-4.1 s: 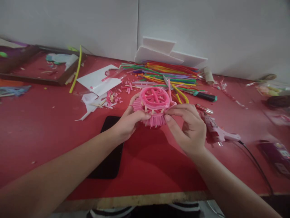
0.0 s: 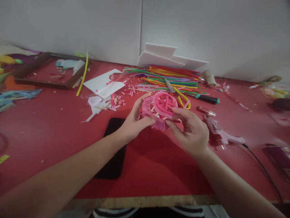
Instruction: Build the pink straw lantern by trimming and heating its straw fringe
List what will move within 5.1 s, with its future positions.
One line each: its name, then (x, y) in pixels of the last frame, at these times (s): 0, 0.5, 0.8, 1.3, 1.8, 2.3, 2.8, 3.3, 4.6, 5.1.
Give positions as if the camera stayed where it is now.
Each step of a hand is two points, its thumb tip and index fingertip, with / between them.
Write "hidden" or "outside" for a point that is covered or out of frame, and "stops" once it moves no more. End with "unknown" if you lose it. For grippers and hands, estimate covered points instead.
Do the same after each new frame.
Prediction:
left hand: (158, 121)/(152, 95) (160, 121)/(153, 94) (161, 121)/(153, 94) (160, 120)/(153, 95) (154, 118)/(152, 96) (155, 118)/(152, 94) (155, 115)/(152, 93) (160, 115)/(152, 106) (159, 117)/(147, 105) (161, 117)/(153, 106)
right hand: (168, 122)/(169, 109) (167, 121)/(168, 111) (167, 122)/(167, 111) (167, 122)/(167, 112) (169, 121)/(168, 110) (169, 122)/(168, 110) (169, 122)/(169, 110) (170, 120)/(172, 108) (165, 119)/(165, 123) (168, 119)/(163, 120)

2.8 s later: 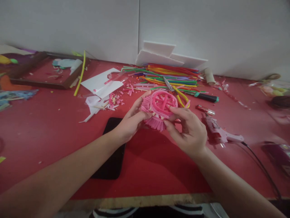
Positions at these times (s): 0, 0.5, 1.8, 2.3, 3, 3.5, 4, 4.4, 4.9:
left hand: (154, 114)/(150, 92) (159, 114)/(150, 106) (157, 116)/(146, 104) (160, 116)/(152, 105) (160, 115)/(152, 105) (160, 118)/(153, 104) (157, 110)/(144, 107) (159, 115)/(145, 107) (159, 113)/(149, 105)
right hand: (167, 121)/(168, 109) (169, 119)/(170, 107) (164, 119)/(164, 123) (167, 119)/(161, 119) (167, 117)/(171, 120) (167, 118)/(170, 119) (167, 117)/(165, 117) (167, 119)/(167, 122) (167, 118)/(169, 121)

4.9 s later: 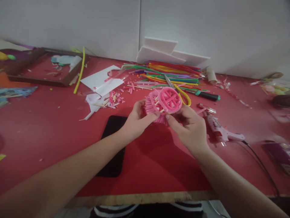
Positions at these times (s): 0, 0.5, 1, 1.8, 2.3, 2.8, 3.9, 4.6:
pink straw lantern: (164, 104) (161, 104) (158, 101) (161, 104) (163, 106) (161, 104) stops
left hand: (160, 112)/(150, 103) (163, 120)/(152, 102) (157, 113)/(147, 101) (158, 115)/(150, 107) (160, 116)/(152, 103) (158, 111)/(149, 109) (164, 117)/(153, 96) (164, 116)/(155, 98)
right hand: (168, 116)/(170, 120) (166, 117)/(166, 122) (166, 117)/(164, 115) (168, 116)/(168, 120) (170, 117)/(174, 117) (171, 115)/(169, 117) (168, 114)/(169, 116) (170, 116)/(163, 115)

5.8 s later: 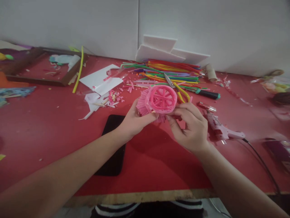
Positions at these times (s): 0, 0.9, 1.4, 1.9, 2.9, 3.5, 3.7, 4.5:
pink straw lantern: (158, 102) (160, 104) (161, 106) (159, 103) (161, 101) (161, 101) (161, 102) (164, 105)
left hand: (160, 112)/(151, 99) (162, 117)/(160, 103) (165, 121)/(159, 95) (161, 115)/(154, 97) (159, 111)/(149, 100) (156, 108)/(151, 101) (157, 109)/(152, 100) (160, 115)/(154, 100)
right hand: (171, 115)/(167, 117) (170, 114)/(174, 118) (172, 116)/(176, 119) (171, 113)/(172, 115) (169, 114)/(167, 115) (171, 113)/(171, 115) (170, 113)/(172, 115) (171, 113)/(175, 115)

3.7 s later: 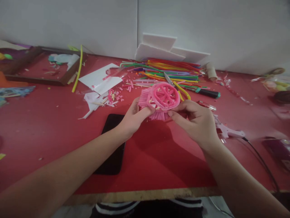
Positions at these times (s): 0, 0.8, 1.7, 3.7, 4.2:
left hand: (156, 109)/(151, 99) (159, 114)/(153, 99) unknown
right hand: (169, 112)/(171, 114) (170, 112)/(175, 114) (172, 109)/(170, 109) (168, 113)/(171, 116) (169, 114)/(165, 114)

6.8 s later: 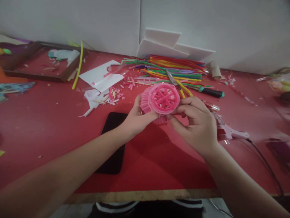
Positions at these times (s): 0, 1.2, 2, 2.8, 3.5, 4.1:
left hand: (165, 113)/(152, 97) (164, 112)/(156, 98) (166, 112)/(153, 98) (161, 110)/(150, 96) (160, 110)/(151, 95) (157, 111)/(158, 107)
right hand: (171, 114)/(170, 117) (171, 111)/(171, 111) (172, 111)/(172, 114) (171, 113)/(161, 112) (174, 111)/(168, 113) (174, 111)/(173, 111)

